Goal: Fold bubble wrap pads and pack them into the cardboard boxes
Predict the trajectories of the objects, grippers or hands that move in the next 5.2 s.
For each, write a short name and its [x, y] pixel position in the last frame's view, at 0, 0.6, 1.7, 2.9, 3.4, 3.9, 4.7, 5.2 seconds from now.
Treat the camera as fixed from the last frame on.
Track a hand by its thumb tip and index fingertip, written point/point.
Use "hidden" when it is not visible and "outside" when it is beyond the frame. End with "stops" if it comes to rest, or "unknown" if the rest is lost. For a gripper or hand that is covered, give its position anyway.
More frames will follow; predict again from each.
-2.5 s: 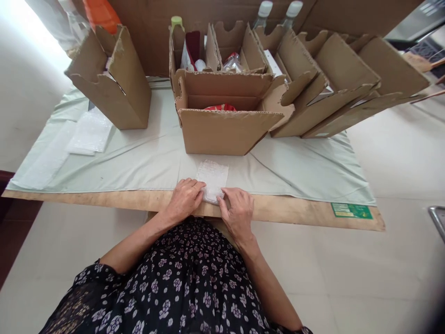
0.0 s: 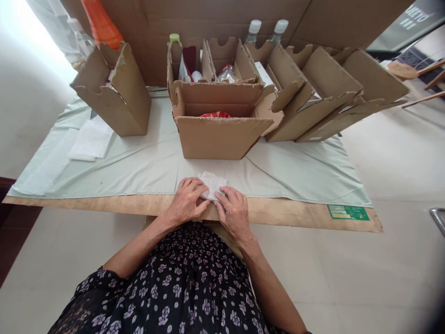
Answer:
bubble wrap sheet: [212, 186] [209, 193] [202, 195] hidden [250, 132] [155, 78] stops
cardboard box with red snack bags: [222, 122] [222, 122] [222, 122] [222, 122] [225, 117] [224, 106] [193, 122] [162, 150]
left hand: [205, 198]/[209, 191] [197, 195]/[198, 184] [208, 199]/[210, 193] [194, 155]/[202, 129] [188, 135]/[200, 127] [178, 135]/[168, 104] [171, 160]/[159, 145] [147, 180]/[136, 172]

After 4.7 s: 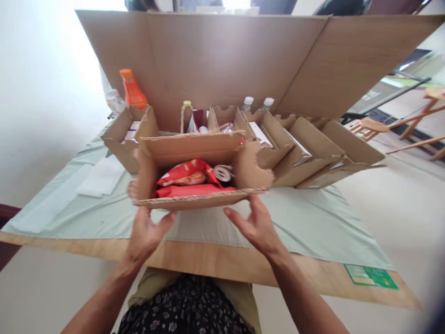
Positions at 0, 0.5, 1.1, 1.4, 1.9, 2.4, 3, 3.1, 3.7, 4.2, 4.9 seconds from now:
cardboard box with red snack bags: [198, 176] [166, 197] [142, 180] [154, 169] [163, 142] stops
cardboard box with white and purple packs: [130, 135] [130, 135] [130, 135] [130, 135] [130, 135] [130, 135] [117, 160] [119, 175] [181, 208] [226, 173] [227, 174]
left hand: [175, 210]/[164, 191] [148, 228]/[137, 216] [160, 241]/[134, 219] [171, 223]/[149, 200] [181, 201]/[177, 185] [169, 221]/[175, 212] [119, 222]/[104, 211] [109, 227]/[90, 217] [152, 235]/[145, 220] [191, 193]/[188, 173] [113, 183]/[113, 179]
right hand: [228, 211]/[233, 193] [196, 209]/[198, 195] [177, 179]/[174, 157] [182, 188]/[177, 176] [185, 184]/[179, 183] [146, 170]/[141, 153] [127, 175]/[124, 179] [138, 190]/[136, 195] [214, 237]/[217, 225] [239, 200]/[243, 193] [236, 207]/[241, 199]

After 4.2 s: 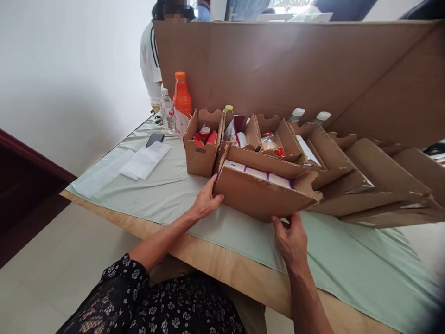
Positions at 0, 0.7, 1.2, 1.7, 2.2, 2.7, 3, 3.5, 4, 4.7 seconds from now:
bubble wrap sheet: [146, 161] [147, 158] [172, 178] [207, 252] [229, 238] stops
left hand: [219, 197]/[220, 176] [150, 171]/[150, 168] [166, 196]/[166, 200] unknown
right hand: [271, 216]/[276, 211] [264, 223]/[270, 216] [277, 229]/[285, 218] [222, 250]/[211, 245] [271, 274]/[257, 247] [225, 241]/[221, 226] [243, 256]/[242, 241] [254, 238]/[252, 230] [258, 245]/[256, 243] [259, 239]/[259, 229]

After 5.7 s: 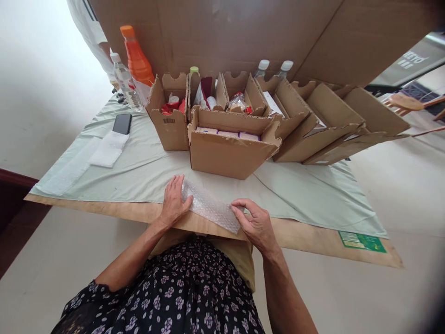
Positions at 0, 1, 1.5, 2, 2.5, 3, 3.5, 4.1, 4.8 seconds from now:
bubble wrap sheet: [211, 207] [174, 201] [170, 193] [167, 193] [165, 186] [166, 187] [167, 186] [168, 187] [173, 189]
left hand: [188, 195]/[184, 176] [169, 171]/[169, 157] [176, 198]/[183, 191] [175, 221]/[179, 209] [167, 206]/[171, 197] [165, 203]/[169, 193] [163, 209]/[167, 202] [163, 205]/[169, 205] [162, 200]/[167, 196]
right hand: [233, 206]/[231, 207] [192, 204]/[185, 195] [190, 206]/[181, 207] [190, 205]/[184, 203] [190, 209]/[180, 204] [185, 204]/[178, 191] [182, 194]/[177, 186] [181, 206]/[174, 203] [182, 197]/[179, 195]

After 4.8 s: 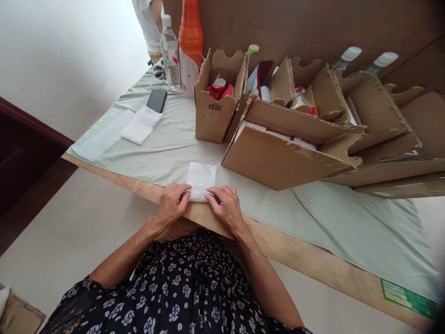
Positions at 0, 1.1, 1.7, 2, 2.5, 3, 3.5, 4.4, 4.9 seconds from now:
bubble wrap sheet: [200, 183] [198, 180] [199, 180] [199, 177] [199, 176] [198, 175] [198, 176] [211, 187] [245, 207]
left hand: [187, 192]/[192, 189] [189, 189]/[192, 185] [188, 190]/[192, 184] [189, 185]/[192, 179] [188, 181]/[192, 175] [190, 181]/[192, 171] [189, 180]/[191, 177] [215, 195]/[215, 189] [243, 213]/[245, 209]
right hand: [207, 194]/[204, 190] [206, 194]/[200, 187] [207, 190]/[201, 182] [207, 187]/[201, 180] [209, 181]/[205, 171] [207, 180]/[202, 172] [206, 182]/[202, 173] [217, 201]/[213, 195] [245, 210]/[243, 199]

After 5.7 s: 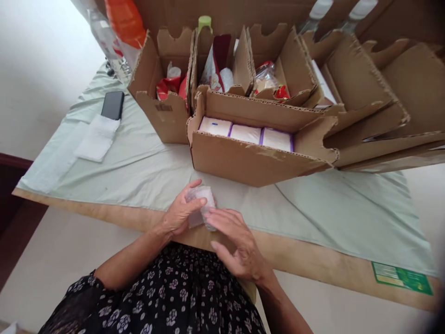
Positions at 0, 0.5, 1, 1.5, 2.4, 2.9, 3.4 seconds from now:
bubble wrap sheet: [201, 206] [212, 213] [214, 210] [220, 213] [262, 118] [256, 131] [258, 134]
left hand: [207, 199]/[202, 182] [200, 211]/[199, 190] [192, 211]/[190, 191] [183, 205]/[183, 190] [209, 105]/[201, 112] [217, 117]/[208, 115] [217, 109]/[219, 110]
right hand: [214, 237]/[204, 217] [241, 216]/[246, 203] [233, 214]/[237, 202] [270, 230]/[263, 223] [313, 135]/[300, 136] [305, 141]/[316, 152] [319, 128]/[302, 132]

